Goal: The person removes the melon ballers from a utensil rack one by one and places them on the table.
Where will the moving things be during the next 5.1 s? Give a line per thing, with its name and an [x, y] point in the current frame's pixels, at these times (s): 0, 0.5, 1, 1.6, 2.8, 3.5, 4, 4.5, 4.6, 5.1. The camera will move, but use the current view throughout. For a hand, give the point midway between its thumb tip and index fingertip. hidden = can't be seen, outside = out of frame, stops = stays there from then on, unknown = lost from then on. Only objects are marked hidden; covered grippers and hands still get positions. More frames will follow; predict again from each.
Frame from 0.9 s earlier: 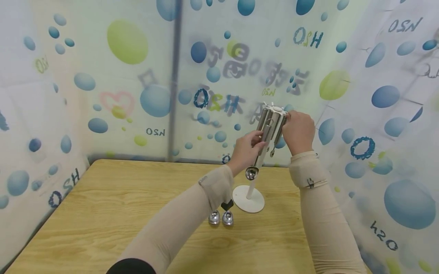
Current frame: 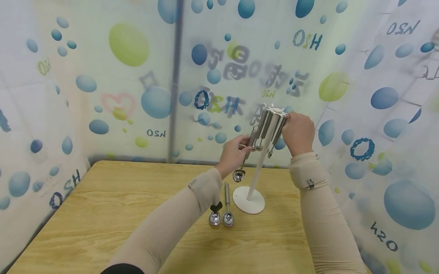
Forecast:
large steel scoop: [246, 155] [241, 157] [237, 159] [233, 162] [216, 170] [207, 180] [203, 186] [200, 192] [199, 193] [197, 196]
left hand: [249, 143] [245, 146] [241, 149] [236, 152] [220, 158] [211, 166] [206, 172] [202, 176] [201, 178] [199, 183]

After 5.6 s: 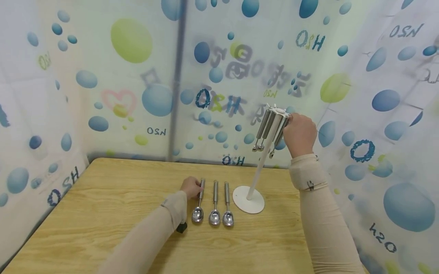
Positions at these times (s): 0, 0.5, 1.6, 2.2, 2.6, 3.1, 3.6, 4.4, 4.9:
large steel scoop: [200, 201] [202, 201] [216, 204] stops
left hand: [198, 188] [198, 189] [204, 170] [233, 148] [245, 139] [257, 134] [263, 130] stops
right hand: [289, 124] [289, 123] [289, 113] [287, 113] [289, 115] [286, 113] [285, 113] [286, 110] [291, 108]

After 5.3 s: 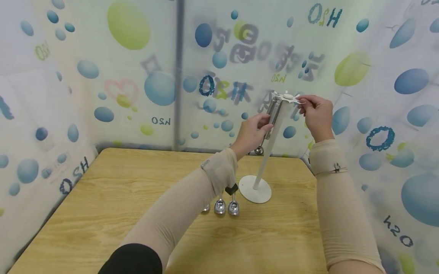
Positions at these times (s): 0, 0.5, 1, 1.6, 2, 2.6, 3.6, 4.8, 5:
small steel melon baller: [268, 126] [269, 126] [268, 126] [260, 129] [253, 134] [246, 140] [230, 148] [208, 159] [204, 161]
left hand: [269, 121] [270, 120] [269, 119] [261, 125] [255, 128] [247, 134] [232, 141] [211, 149] [206, 152]

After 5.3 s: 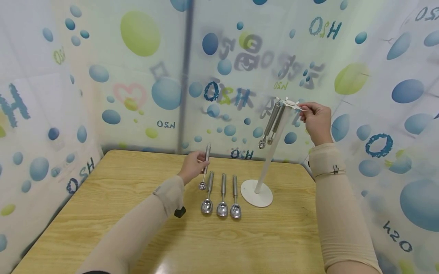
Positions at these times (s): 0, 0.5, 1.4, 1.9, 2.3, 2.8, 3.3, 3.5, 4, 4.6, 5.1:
small steel melon baller: [205, 168] [200, 177] [197, 187] [198, 188] [197, 188] [200, 195] stops
left hand: [205, 160] [200, 170] [196, 181] [197, 185] [196, 183] [209, 161] [240, 140] [249, 135] [261, 126] [269, 121] [270, 122]

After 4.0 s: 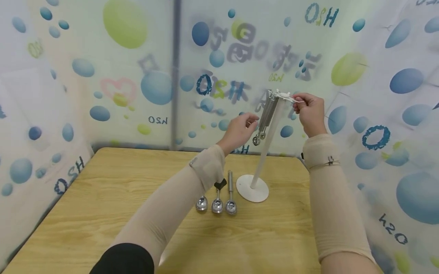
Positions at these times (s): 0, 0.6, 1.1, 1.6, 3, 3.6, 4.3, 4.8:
small steel melon baller: [263, 121] [264, 121] [265, 124] [261, 124] [262, 125] [256, 126] [236, 133] [220, 138]
left hand: [255, 121] [263, 116] [264, 117] [263, 118] [263, 119] [257, 121] [235, 127] [219, 134]

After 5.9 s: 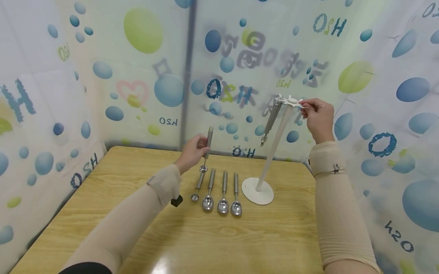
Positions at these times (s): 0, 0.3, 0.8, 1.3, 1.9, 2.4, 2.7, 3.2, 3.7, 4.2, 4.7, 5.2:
small steel melon baller: [207, 150] [200, 153] [192, 162] [187, 172] [187, 178] [186, 182] [187, 184] [188, 184] [188, 184] [188, 185] hidden hidden
left hand: [206, 145] [200, 148] [191, 156] [186, 164] [185, 170] [185, 175] [185, 177] [187, 179] [186, 175] [196, 165] [220, 154] [249, 134]
right hand: [297, 102] [298, 102] [297, 102] [297, 103] [297, 103] [297, 103] [298, 102] [297, 103] [297, 103] [297, 102] [294, 101] [288, 100]

